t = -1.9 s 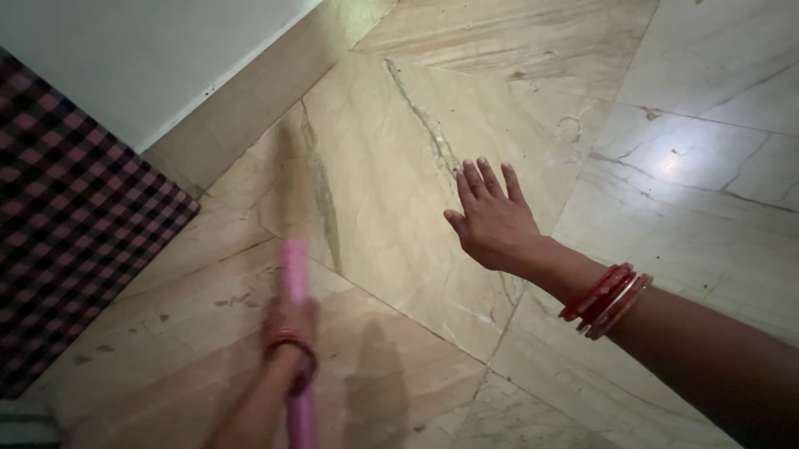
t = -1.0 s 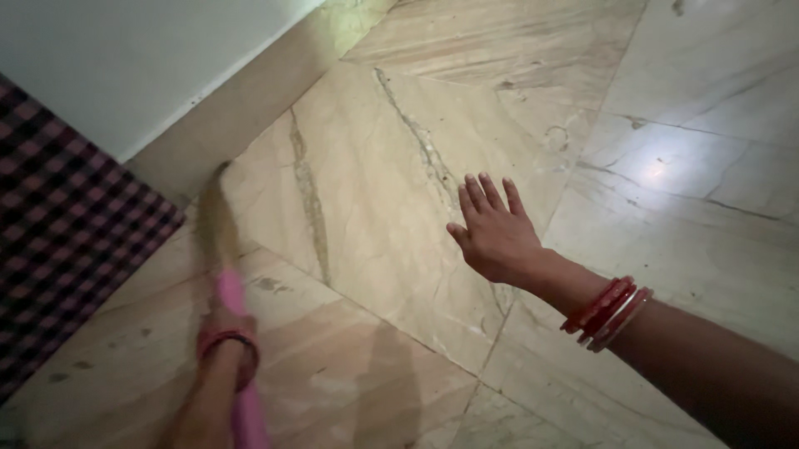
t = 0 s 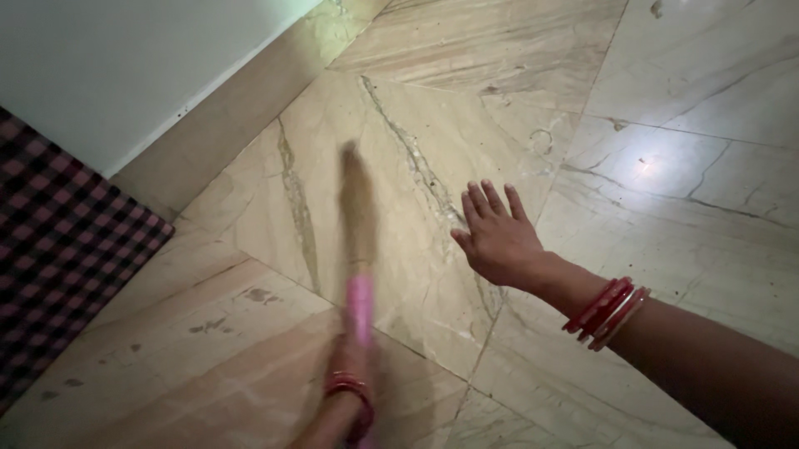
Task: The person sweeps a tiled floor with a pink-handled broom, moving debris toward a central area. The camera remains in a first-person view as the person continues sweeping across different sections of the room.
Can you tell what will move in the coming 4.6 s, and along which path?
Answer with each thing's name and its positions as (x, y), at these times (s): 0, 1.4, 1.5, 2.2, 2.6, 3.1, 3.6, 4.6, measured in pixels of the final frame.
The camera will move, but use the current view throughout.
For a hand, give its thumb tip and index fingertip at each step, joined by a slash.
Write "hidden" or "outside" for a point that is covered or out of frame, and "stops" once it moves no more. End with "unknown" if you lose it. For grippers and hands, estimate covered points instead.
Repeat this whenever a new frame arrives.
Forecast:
pink-handled grass broom: (361, 284) (401, 284) (403, 279) (414, 271) (269, 261) (370, 249) (350, 248) (326, 197)
left hand: (371, 341)/(348, 312) (399, 341)/(379, 307) (401, 337)/(380, 306) (412, 335)/(389, 289) (287, 300)/(258, 280) (363, 303)/(348, 269) (343, 295)/(334, 268) (309, 239)/(298, 215)
right hand: (456, 233)/(468, 195) (470, 220)/(482, 180) (470, 220)/(482, 179) (475, 228)/(486, 188) (483, 229)/(495, 190) (469, 227)/(483, 191) (445, 218)/(460, 182) (447, 170)/(462, 134)

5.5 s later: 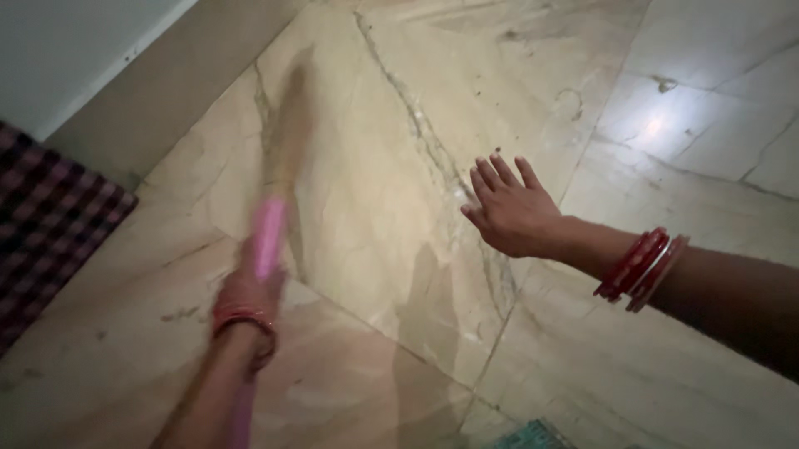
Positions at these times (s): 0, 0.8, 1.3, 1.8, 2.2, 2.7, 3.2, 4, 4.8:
pink-handled grass broom: (272, 211) (218, 224) (355, 190) (245, 188) (321, 171) (275, 164) (235, 141) (301, 124) (325, 106)
left hand: (279, 273)/(253, 242) (243, 273)/(209, 254) (347, 252)/(325, 214) (254, 235)/(232, 211) (309, 230)/(293, 197) (271, 204)/(265, 184) (236, 183)/(221, 156) (285, 163)/(280, 132) (303, 144)/(301, 111)
right hand: (469, 209)/(475, 169) (450, 190)/(464, 156) (467, 194)/(488, 180) (455, 116)/(480, 78) (465, 132)/(489, 94) (460, 124)/(487, 91) (420, 111)/(453, 85) (416, 91)/(452, 62) (430, 60)/(464, 38)

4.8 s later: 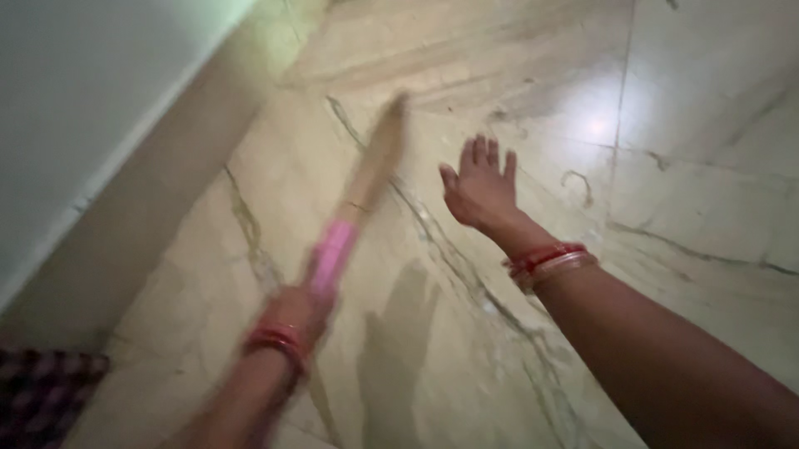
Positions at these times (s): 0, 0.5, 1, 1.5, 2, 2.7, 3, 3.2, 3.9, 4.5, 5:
pink-handled grass broom: (340, 233) (305, 231) (300, 167) (355, 213) (276, 172) (367, 189) (266, 197) (335, 213) (351, 206) (388, 157) (445, 179)
left hand: (325, 285)/(312, 241) (303, 284)/(285, 253) (287, 225)/(273, 179) (345, 259)/(334, 237) (279, 214)/(264, 207) (348, 240)/(342, 196) (282, 241)/(270, 222) (322, 255)/(313, 231) (335, 253)/(325, 214) (370, 201)/(367, 159) (411, 220)/(415, 177)
right hand: (444, 168)/(473, 137) (436, 182)/(463, 151) (459, 202)/(479, 166) (491, 220)/(521, 181) (541, 254)/(580, 210) (549, 237)/(588, 197) (558, 234)/(594, 200) (554, 216)/(591, 182) (541, 208)/(581, 176) (545, 237)/(589, 206) (576, 277)/(640, 255)

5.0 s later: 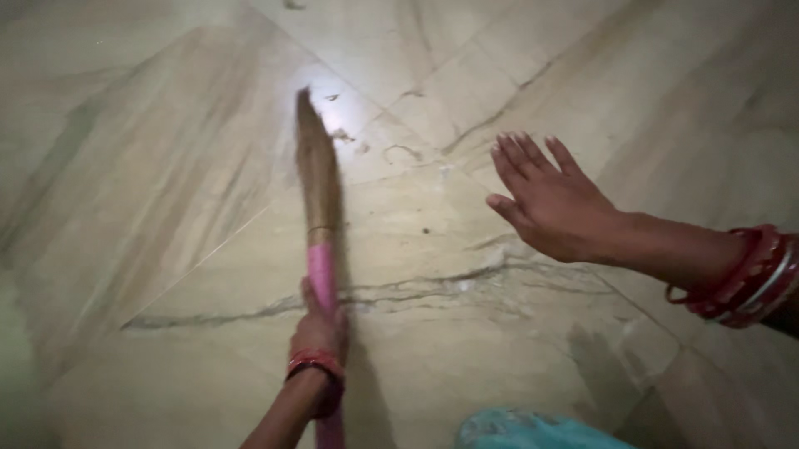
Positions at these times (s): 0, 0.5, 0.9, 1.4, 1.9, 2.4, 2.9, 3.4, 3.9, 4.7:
pink-handled grass broom: (322, 256) (391, 235) (278, 285) (353, 259) (407, 419) (328, 303) (347, 347) (316, 258) (466, 411) (552, 389)
left hand: (341, 312)/(298, 283) (410, 291)/(368, 256) (308, 340)/(263, 311) (351, 339)/(309, 285) outside/(369, 427) (293, 362)/(303, 309) (310, 409)/(313, 349) (301, 326)/(283, 276) outside/(434, 413) (482, 411)/(526, 375)
right hand: (494, 200)/(499, 147) (541, 204)/(558, 152) (572, 215)/(582, 157) (592, 224)/(601, 166) (627, 226)/(643, 161) (638, 247)/(655, 193) (710, 267)/(736, 214) (716, 267)/(742, 212) (747, 267)/(783, 211) (790, 268)/outside

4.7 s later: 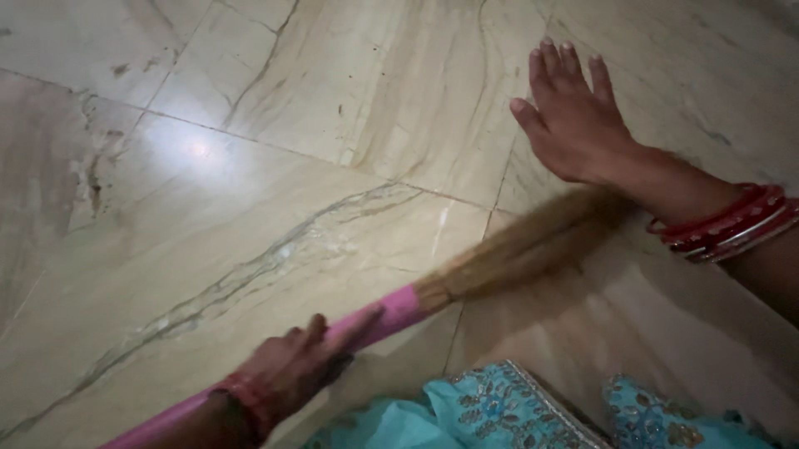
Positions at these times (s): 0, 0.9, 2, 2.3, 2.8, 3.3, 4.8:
pink-handled grass broom: (401, 307) (432, 208) (471, 115) (618, 179) (510, 123) (514, 162) (459, 328)
left hand: (344, 360)/(371, 306) (372, 255)/(398, 210) (424, 176)/(434, 133) (540, 238)/(571, 194) (475, 180)/(479, 127) (482, 229)/(483, 174) (385, 394)/(424, 340)
right hand: (520, 104)/(540, 50) (589, 77)/(627, 29) (657, 68)/(698, 20) (635, 67)/(672, 18) (633, 84)/(666, 35) (574, 104)/(601, 53) (533, 100)/(555, 46)

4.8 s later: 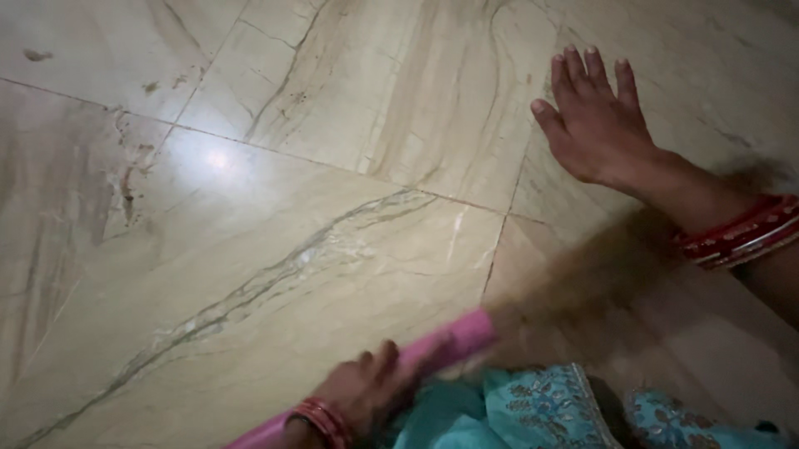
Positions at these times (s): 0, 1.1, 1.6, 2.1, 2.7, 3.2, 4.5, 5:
pink-handled grass broom: (473, 331) (431, 225) (479, 229) (370, 141) (580, 165) (505, 89) (473, 176) (313, 160)
left hand: (401, 395)/(438, 343) (376, 278)/(407, 235) (415, 283)/(442, 243) (341, 202)/(344, 151) (532, 189)/(572, 146) (477, 158)/(452, 118) (438, 240)/(451, 196) (314, 222)/(302, 232)
right hand: (541, 108)/(562, 55) (558, 98)/(582, 45) (565, 100)/(587, 48) (595, 97)/(620, 47) (596, 84)/(630, 28) (709, 57)/(756, 5) (556, 98)/(582, 37) (518, 110)/(542, 55)

